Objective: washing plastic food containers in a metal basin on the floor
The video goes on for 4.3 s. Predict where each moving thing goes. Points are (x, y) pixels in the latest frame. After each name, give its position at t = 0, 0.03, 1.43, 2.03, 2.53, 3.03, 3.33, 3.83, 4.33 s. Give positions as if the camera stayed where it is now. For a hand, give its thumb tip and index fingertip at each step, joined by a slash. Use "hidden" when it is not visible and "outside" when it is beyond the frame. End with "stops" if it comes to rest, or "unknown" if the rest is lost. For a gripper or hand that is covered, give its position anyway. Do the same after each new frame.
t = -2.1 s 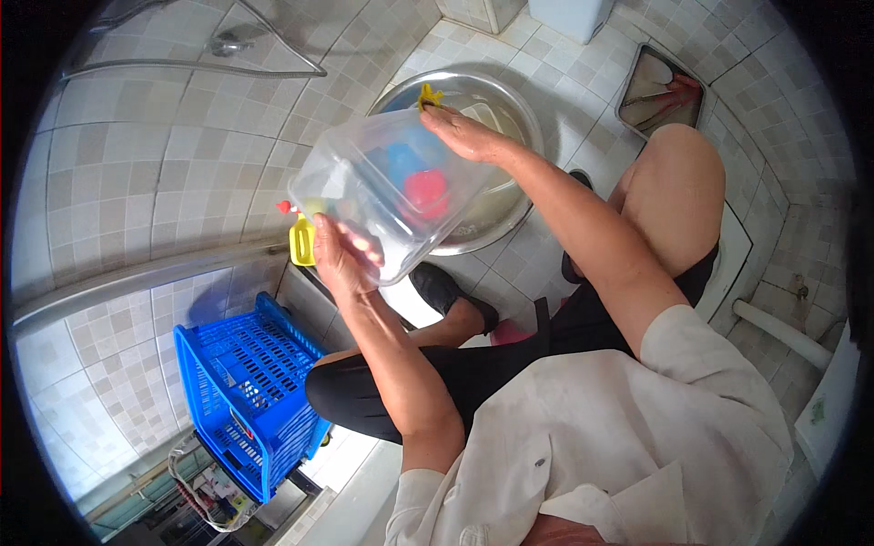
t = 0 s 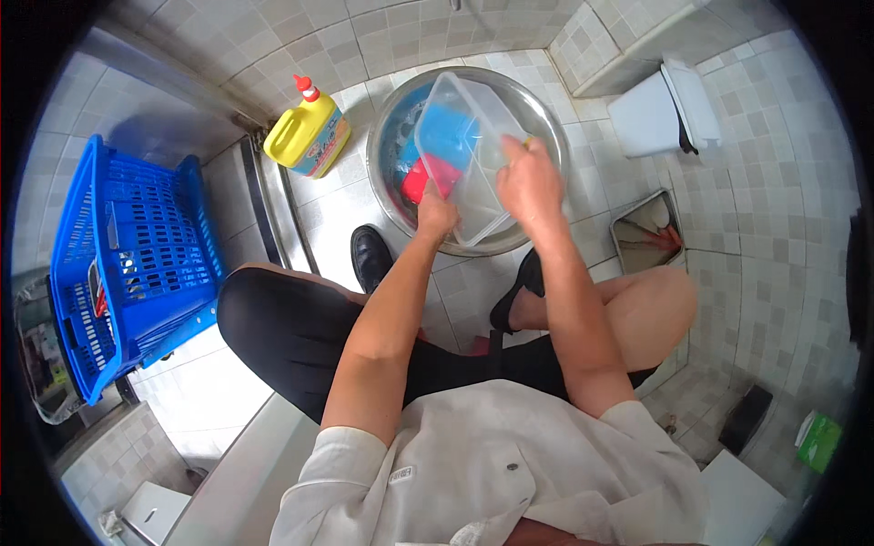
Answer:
large clear plastic container: (471, 157) (470, 156) (486, 132) (481, 81) (480, 63) (487, 63) (482, 77) (492, 84) (501, 102)
yellow scrubbing sponge: (527, 142) (518, 142) (518, 177) (595, 134) (608, 124) (641, 110) (634, 120) (585, 112) (466, 122)
left hand: (447, 200)/(438, 181) (449, 203)/(440, 186) (439, 151)/(431, 131) (451, 139)/(440, 128) (447, 111)/(442, 105) (455, 107)/(447, 97) (399, 101)/(420, 96) (410, 113)/(434, 106) (416, 122)/(436, 113)
right hand: (516, 164)/(514, 138) (506, 168)/(503, 141) (511, 182)/(510, 172) (575, 154)/(584, 131) (588, 146)/(601, 120) (623, 143)/(629, 115) (626, 127)/(641, 106) (558, 128)/(565, 107) (449, 168)/(459, 133)

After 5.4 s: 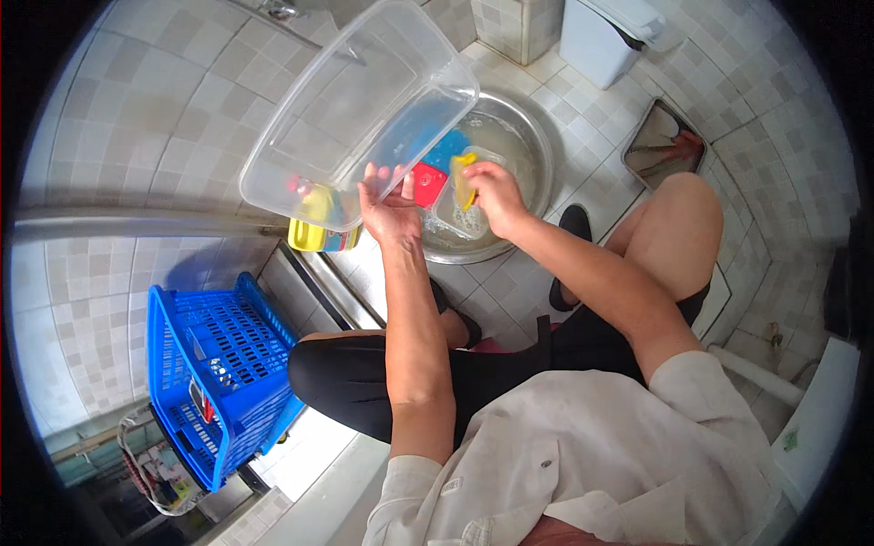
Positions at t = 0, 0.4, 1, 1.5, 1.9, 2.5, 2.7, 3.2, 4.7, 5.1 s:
large clear plastic container: (361, 116) (379, 112) (408, 111) (430, 107) (439, 108) (427, 110) (426, 108) (431, 112) (414, 131) (389, 135)
yellow scrubbing sponge: (464, 179) (429, 155) (439, 150) (457, 149) (457, 149) (436, 166) (465, 136) (453, 155) (443, 194) (533, 189)
left hand: (358, 185)/(374, 164) (401, 174)/(413, 158) (423, 173)/(434, 160) (433, 172)/(450, 170) (434, 171)/(451, 174) (442, 174)/(456, 178) (433, 174)/(447, 178) (435, 179)/(450, 184) (418, 190)/(427, 197) (396, 189)/(408, 193)
right hand: (466, 178)/(461, 179) (508, 119)/(439, 137) (466, 135)/(454, 131) (476, 138)/(468, 134) (477, 138)/(471, 134) (476, 134)/(451, 143) (500, 118)/(485, 115) (491, 129)/(472, 127) (461, 166)/(446, 178) (530, 170)/(530, 170)

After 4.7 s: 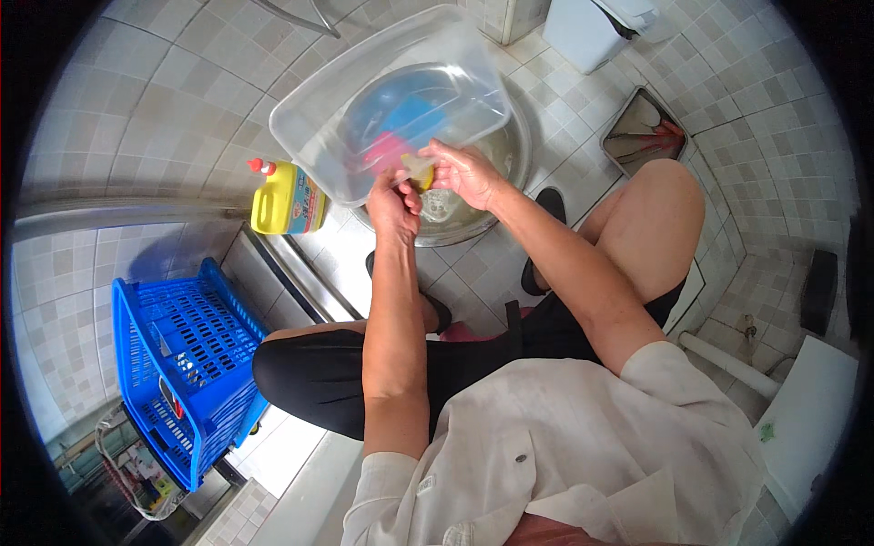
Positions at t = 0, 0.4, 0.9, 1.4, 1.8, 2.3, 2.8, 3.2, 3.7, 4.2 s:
large clear plastic container: (391, 104) (363, 107) (393, 122) (386, 117) (410, 119) (366, 109) (393, 97) (384, 86) (400, 88) (411, 31)
yellow scrubbing sponge: (419, 171) (512, 170) (479, 146) (435, 117) (438, 129) (481, 126) (425, 171) (437, 188) stops
left hand: (392, 165)/(401, 173) (368, 164)/(381, 169) (369, 167)/(383, 177) (377, 162)/(389, 170) (383, 170)/(393, 176) (381, 170)/(391, 172) (401, 163)/(409, 171) (398, 158)/(407, 174) (412, 152)/(421, 170) (252, 49)/(228, 44)
right hand: (439, 142)/(422, 153) (509, 149)/(509, 150) (471, 124)/(476, 116) (440, 112)/(432, 112) (427, 150)/(430, 149) (496, 110)/(480, 108) (446, 127)/(404, 154) (489, 92)/(487, 102) (491, 71)/(490, 2) (490, 35)/(489, 33)

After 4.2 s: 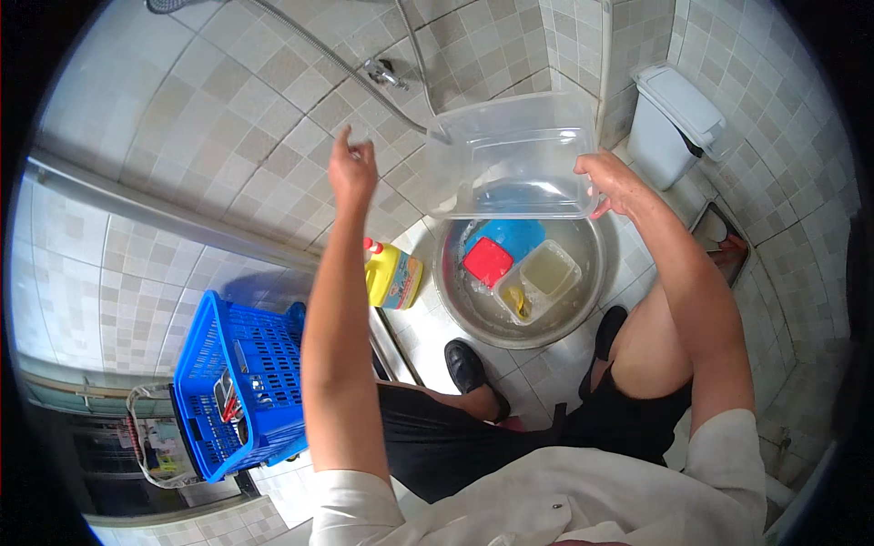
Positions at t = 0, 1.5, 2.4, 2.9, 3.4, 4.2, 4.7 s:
large clear plastic container: (511, 157) (476, 160) (473, 194) (489, 164) (557, 221) (463, 146) (473, 145)
left hand: (374, 144)/(352, 130) (387, 59)/(375, 59) (405, 212)/(398, 218) (476, 241)/(471, 228) (497, 257)/(503, 261) (394, 203)/(379, 181) (403, 198)/(395, 191)
right hand: (575, 170)/(575, 162) (521, 172)/(523, 178) (537, 210)/(538, 213) (543, 125)/(548, 126) (596, 159)/(595, 159) (534, 165)/(532, 164) (572, 118)/(572, 107)

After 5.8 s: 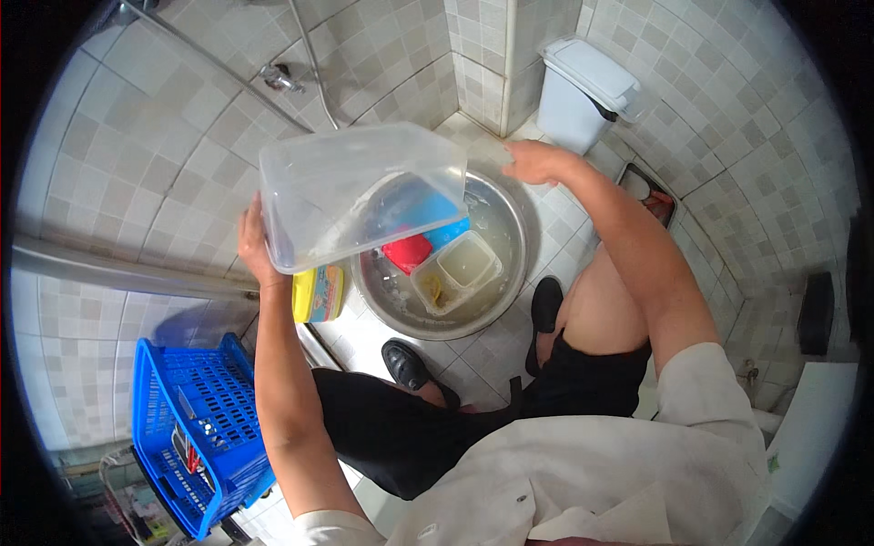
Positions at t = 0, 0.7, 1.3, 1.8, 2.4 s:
large clear plastic container: (361, 194) (365, 180) (514, 108) (508, 110) (503, 118)
left hand: (270, 212)/(260, 196) (264, 210)/(251, 196) (319, 242)/(308, 227) (327, 243)/(319, 232) (328, 248)/(322, 243)
right hand: (502, 179)/(509, 156) (466, 139)/(440, 167) (552, 133)/(593, 84) (555, 123)/(591, 96) (553, 123)/(589, 102)

